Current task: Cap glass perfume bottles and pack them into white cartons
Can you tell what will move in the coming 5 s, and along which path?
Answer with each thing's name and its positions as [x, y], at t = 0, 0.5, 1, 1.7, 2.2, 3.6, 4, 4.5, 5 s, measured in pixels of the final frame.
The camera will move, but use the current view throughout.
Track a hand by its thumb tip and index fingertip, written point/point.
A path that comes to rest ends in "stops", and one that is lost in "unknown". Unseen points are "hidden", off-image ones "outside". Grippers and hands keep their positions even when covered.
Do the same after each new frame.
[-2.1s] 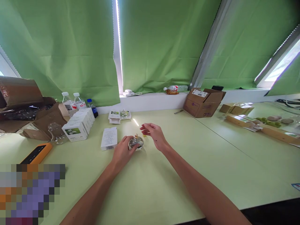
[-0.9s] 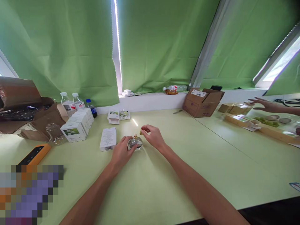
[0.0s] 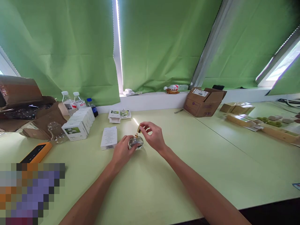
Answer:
round glass perfume bottle: [136, 142] [136, 143] [135, 143] [134, 143] [134, 143] [136, 139] [138, 137] [141, 134] [143, 131]
gold bottle cap: [139, 130] [137, 131] [136, 133] [135, 135] [135, 136] [137, 132] [138, 130] [143, 127] [144, 124]
right hand: [142, 128]/[140, 126] [140, 130]/[138, 127] [139, 133]/[136, 130] [138, 135]/[135, 133] [137, 135]/[136, 135] [140, 141]/[139, 136] [141, 138]/[140, 135] [144, 135]/[143, 130] [147, 128]/[147, 124]

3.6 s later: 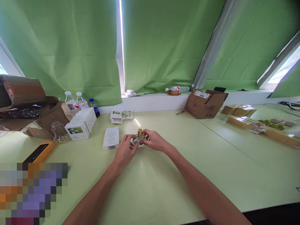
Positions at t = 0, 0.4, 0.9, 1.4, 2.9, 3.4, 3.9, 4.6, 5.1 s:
round glass perfume bottle: [138, 140] [141, 137] [143, 134] [145, 132] stops
gold bottle cap: [140, 133] [141, 130] [145, 128] [147, 125] stops
white perfume carton: [111, 138] [111, 138] [111, 138] [111, 138] [130, 131] [131, 134] stops
left hand: [138, 143]/[137, 138] [138, 144]/[137, 138] [139, 145]/[139, 142] [137, 143]/[137, 143] [133, 141]/[121, 125] [130, 137]/[124, 126] [128, 136]/[125, 126] [127, 135]/[130, 133] [127, 134]/[131, 133]
right hand: [142, 142]/[141, 137] [144, 139]/[142, 136] [146, 135]/[145, 131] [149, 129]/[149, 125] [136, 137]/[136, 134] [138, 138]/[136, 132] [140, 135]/[140, 126] [142, 135]/[135, 131] [138, 136]/[135, 132]

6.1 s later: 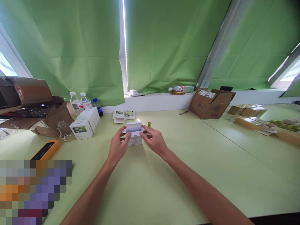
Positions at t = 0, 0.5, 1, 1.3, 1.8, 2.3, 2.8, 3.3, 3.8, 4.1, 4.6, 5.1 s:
left hand: [131, 133]/[129, 127] [131, 134]/[130, 128] [131, 134]/[129, 126] [131, 134]/[129, 126] [133, 137]/[125, 125] [134, 140]/[132, 133] stops
right hand: [142, 134]/[141, 126] [142, 135]/[142, 126] [142, 135]/[140, 125] [141, 134]/[141, 126] [142, 133]/[143, 124] [150, 128]/[148, 123] [149, 133]/[149, 126] [149, 133]/[149, 129] [150, 134]/[147, 122] [150, 133]/[147, 122] [150, 133]/[148, 121] [150, 133]/[151, 132]

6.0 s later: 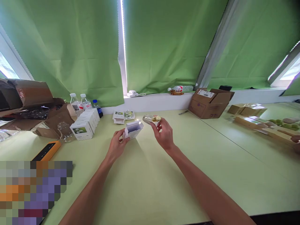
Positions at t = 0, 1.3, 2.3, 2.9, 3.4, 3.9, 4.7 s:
round glass perfume bottle: [150, 119] [134, 134] [133, 137] [133, 138] stops
gold bottle cap: [157, 119] [141, 137] [139, 138] [140, 139] [139, 139] stops
white perfume carton: [134, 130] [131, 133] [130, 137] stops
left hand: [128, 138]/[128, 130] [131, 139]/[130, 131] [132, 142]/[133, 135] stops
right hand: [153, 125]/[153, 119] [143, 139]/[138, 131] [140, 141]/[136, 135] [139, 142]/[136, 136] stops

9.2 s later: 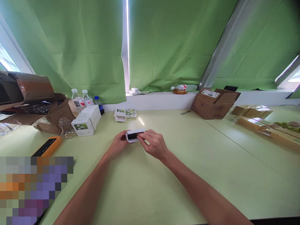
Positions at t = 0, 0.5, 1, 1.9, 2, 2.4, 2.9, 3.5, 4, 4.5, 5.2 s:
left hand: [134, 141]/[135, 133] [135, 141]/[135, 132] [133, 141]/[134, 133] [133, 141]/[134, 134] [133, 141]/[134, 134] [135, 141]/[135, 134] [135, 140]/[137, 134] [133, 133]/[136, 131] stops
right hand: [141, 139]/[138, 139] [140, 141]/[137, 143] [137, 144]/[133, 144] [135, 144]/[132, 142] [136, 145]/[132, 142] [144, 138]/[140, 136] [140, 136]/[146, 120] [141, 134]/[139, 133] [142, 132]/[140, 135] [142, 132]/[141, 136] [142, 132]/[142, 137]

